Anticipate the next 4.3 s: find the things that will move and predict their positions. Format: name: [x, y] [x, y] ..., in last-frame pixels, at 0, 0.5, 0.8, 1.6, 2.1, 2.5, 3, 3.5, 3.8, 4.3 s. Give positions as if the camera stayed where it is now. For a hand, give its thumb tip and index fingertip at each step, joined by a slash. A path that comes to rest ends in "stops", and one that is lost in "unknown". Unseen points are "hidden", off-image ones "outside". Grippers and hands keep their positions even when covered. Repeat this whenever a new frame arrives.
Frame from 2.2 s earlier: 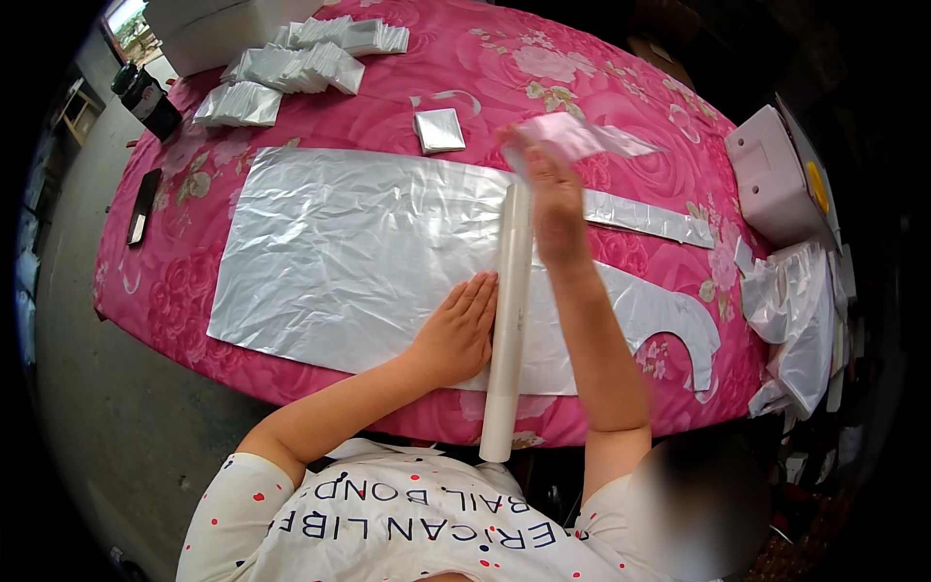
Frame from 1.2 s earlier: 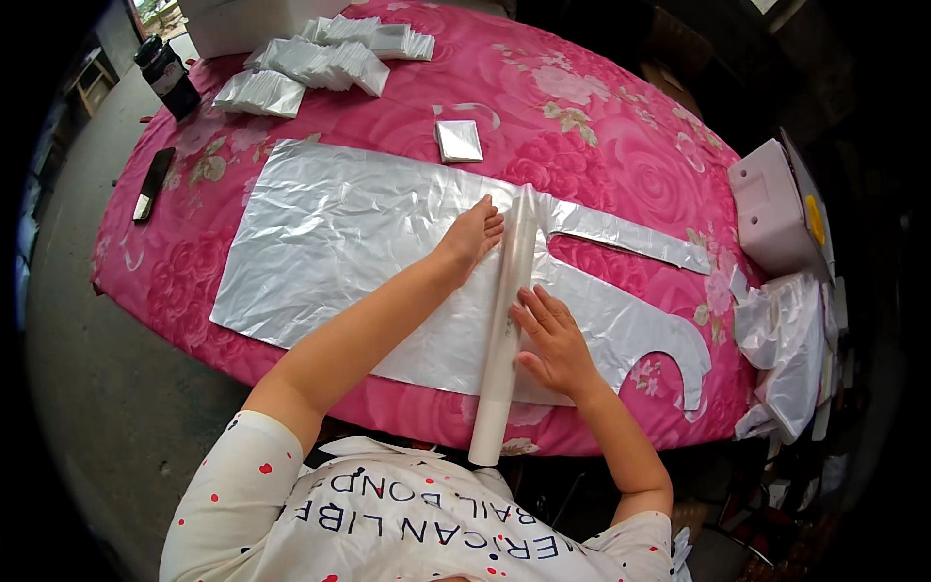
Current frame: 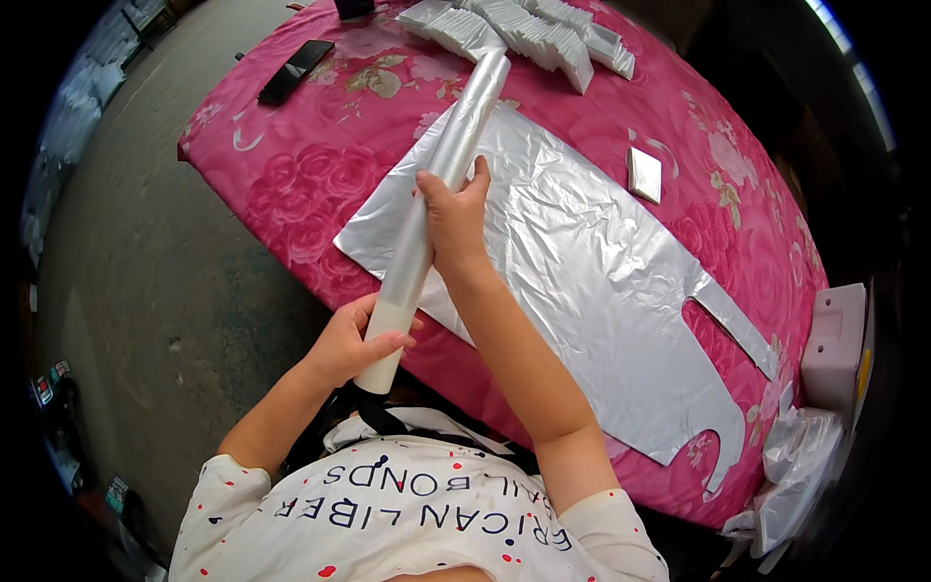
white plastic tube: [432, 218] [583, 263] [574, 291] [499, 356] [409, 394] [572, 349] [580, 345] [668, 344] [652, 356] [647, 275]
thin white plastic apron: [449, 182] [617, 245] [613, 273] [552, 340] [633, 323] [602, 316] [615, 319] [601, 323] stops
left hand: [397, 336]/[407, 295] [512, 403]/[525, 373] [531, 341]/[530, 341] [449, 415]/[461, 402] [332, 427]/[359, 410] [545, 361]/[572, 340] [529, 440]/[573, 392] [527, 455]/[572, 406] [529, 442]/[572, 393] [518, 436]/[564, 403]
right hand: [431, 169]/[459, 152] [598, 255]/[581, 220] [583, 278]/[582, 261] [633, 299]/[631, 304] [716, 289]/[712, 294] [667, 255]/[666, 263] [678, 259]/[691, 246] [665, 377]/[688, 351] [658, 393]/[679, 364] [655, 302]/[668, 271]

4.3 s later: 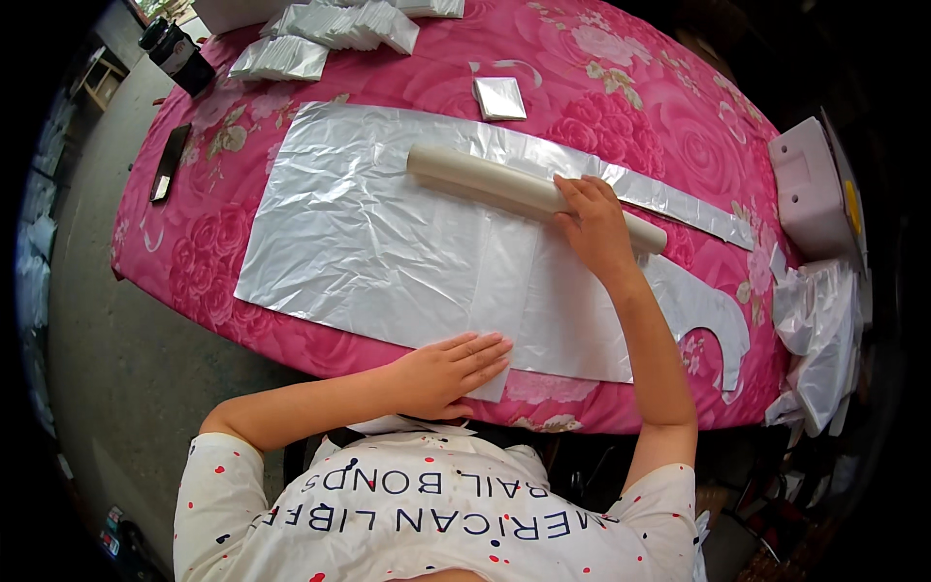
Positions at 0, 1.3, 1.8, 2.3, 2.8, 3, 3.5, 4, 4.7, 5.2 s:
thin white plastic apron: [505, 272] [514, 246] [521, 241] [502, 289] [496, 300] [496, 300] [494, 252] [501, 254] [462, 267] [369, 393]
left hand: [471, 410]/[504, 361] [489, 284]/[483, 237] [493, 306]/[506, 257] [472, 321]/[499, 296] [464, 325]/[488, 302] [464, 323]/[488, 301] [476, 262]/[459, 218] [512, 299]/[500, 226] [383, 379]/[397, 382] [368, 408]/[370, 402]
right hand: [563, 220]/[560, 181] [526, 273]/[527, 281] [533, 275]/[533, 246] [526, 306]/[510, 292] [524, 312]/[508, 302] [522, 313]/[510, 296] [512, 258]/[521, 279] [510, 257]/[522, 278] [420, 290]/[435, 236] [366, 394]/[370, 382]

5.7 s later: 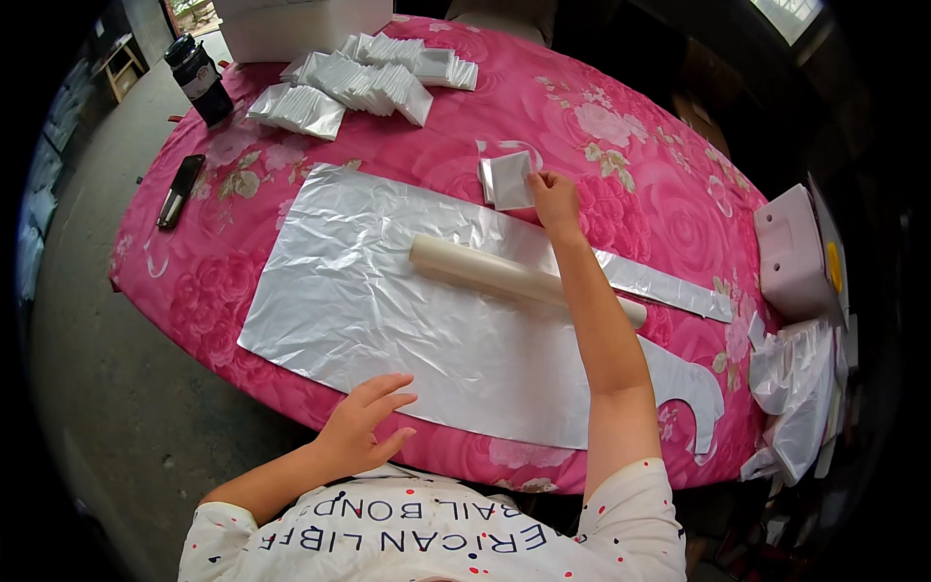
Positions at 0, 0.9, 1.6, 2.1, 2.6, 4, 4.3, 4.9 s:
white plastic tube: [531, 284] [552, 364] [565, 385] [569, 388] [552, 381] [558, 387] stops
thin white plastic apron: [465, 320] [465, 320] [490, 315] [483, 313] [440, 304] [431, 300] [433, 300] [424, 296]
left hand: [407, 433]/[413, 398] [540, 418]/[556, 353] [553, 432]/[584, 376] [556, 407]/[552, 405] [344, 294]/[350, 280] [527, 403]/[540, 360] [527, 404]/[542, 361] [536, 407]/[550, 361]
right hand: [527, 175]/[529, 180] [562, 413]/[573, 382] [695, 408]/[700, 406] [514, 459]/[525, 441] [515, 474]/[540, 476] [699, 292]/[695, 279] [720, 261]/[706, 237] [484, 381]/[487, 340]

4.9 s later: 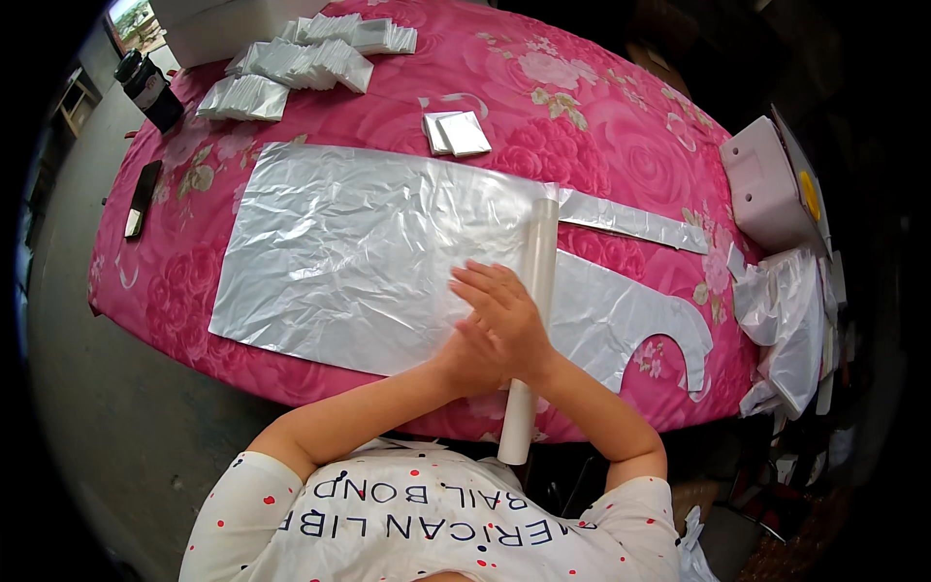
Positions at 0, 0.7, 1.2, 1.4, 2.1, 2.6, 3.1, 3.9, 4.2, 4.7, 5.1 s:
white plastic tube: [532, 329] [401, 296] [296, 281] [260, 272] [311, 231] [373, 279] [390, 350] [389, 379] [346, 429] [454, 297] [454, 297]
thin white plastic apron: [393, 262] [342, 268] [298, 261] [276, 237] [322, 191] [387, 241] [418, 310] [487, 283] [506, 279] [472, 277] [464, 281]
left hand: [513, 355]/[521, 305] [270, 255]/[278, 227] [256, 364]/[240, 327] [268, 367]/[217, 331] [322, 374]/[333, 352] [336, 334]/[363, 337] [356, 398]/[360, 419] [324, 462]/[329, 454] [294, 475]/[300, 458] [427, 392]/[452, 346] [448, 438]/[466, 368]
right hand: [452, 328]/[448, 284] [311, 485]/[277, 453] [297, 295]/[276, 252] [230, 263]/[221, 228] [274, 205]/[296, 189] [341, 274]/[356, 261] [501, 212]/[497, 214] [559, 204]/[560, 212] [581, 200]/[581, 206] [505, 204]/[507, 208] [504, 239]/[521, 201]

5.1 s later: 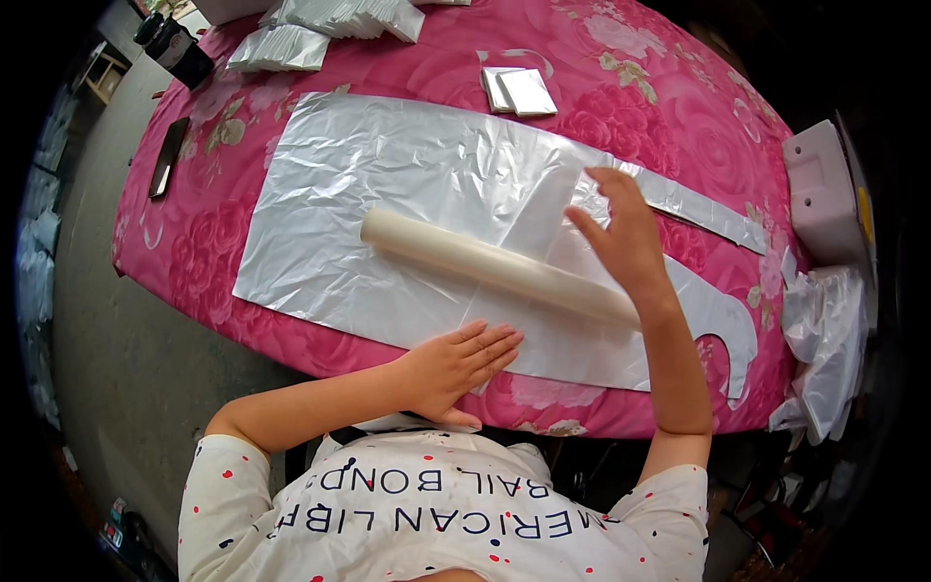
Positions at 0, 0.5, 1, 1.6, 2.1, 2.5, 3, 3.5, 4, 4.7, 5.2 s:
white plastic tube: [509, 271] [662, 251] [511, 264] [542, 179] stops
thin white plastic apron: [521, 255] [520, 266] [521, 287] [510, 305] [523, 314] [529, 253] [528, 258] [514, 304] [525, 253] [527, 255] [515, 254]
left hand: [485, 424]/[513, 350] [471, 411]/[519, 338] [472, 426]/[522, 375] [470, 378]/[502, 362] [495, 329]/[509, 285] [507, 332]/[521, 273] [494, 300]/[513, 265] [472, 333]/[506, 306] [497, 272]/[488, 215] [535, 302]/[526, 222] [500, 295]/[489, 225]
right hand: [569, 213]/[590, 173] [660, 288]/[679, 251] [545, 286]/[535, 247] [536, 350]/[508, 322] [538, 315]/[531, 300] [537, 279]/[539, 283] [546, 286]/[535, 253] [538, 318]/[518, 302] [538, 258]/[542, 279] [535, 256]/[545, 280] [518, 273]/[533, 241]

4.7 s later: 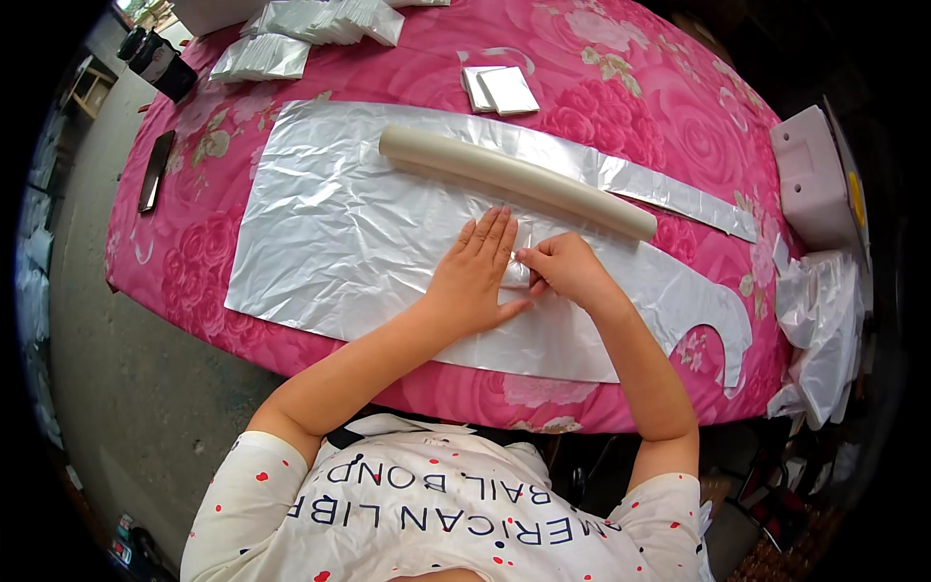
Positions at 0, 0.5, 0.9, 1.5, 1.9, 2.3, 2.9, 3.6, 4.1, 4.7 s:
white plastic tube: [522, 178] [522, 178] [522, 178] [522, 178] [522, 178] [522, 186] [551, 318] [539, 295] [549, 290] [557, 295]
thin white plastic apron: [511, 255] [497, 254] [403, 302] [377, 308] [521, 88] stops
thin white plastic apron: [436, 233] [436, 233] [436, 233] [436, 233] [436, 233] [436, 233] [436, 233] [436, 233] [499, 236] [524, 256]
left hand: [523, 300]/[510, 221] [487, 296]/[471, 227] [350, 387]/[376, 399] [361, 370]/[348, 334] [401, 378]/[400, 347] [407, 368]/[409, 332] [504, 351]/[521, 315] [534, 361]/[545, 299] [552, 358]/[563, 309] [580, 345]/[577, 310]
right hand: [520, 255]/[531, 278] [503, 273]/[517, 240] [366, 331]/[372, 267] [415, 280]/[418, 272] [535, 95]/[539, 97] [568, 180]/[573, 163] [542, 342]/[574, 284] [557, 319]/[584, 273] [724, 335]/[732, 325] [566, 361]/[576, 352]

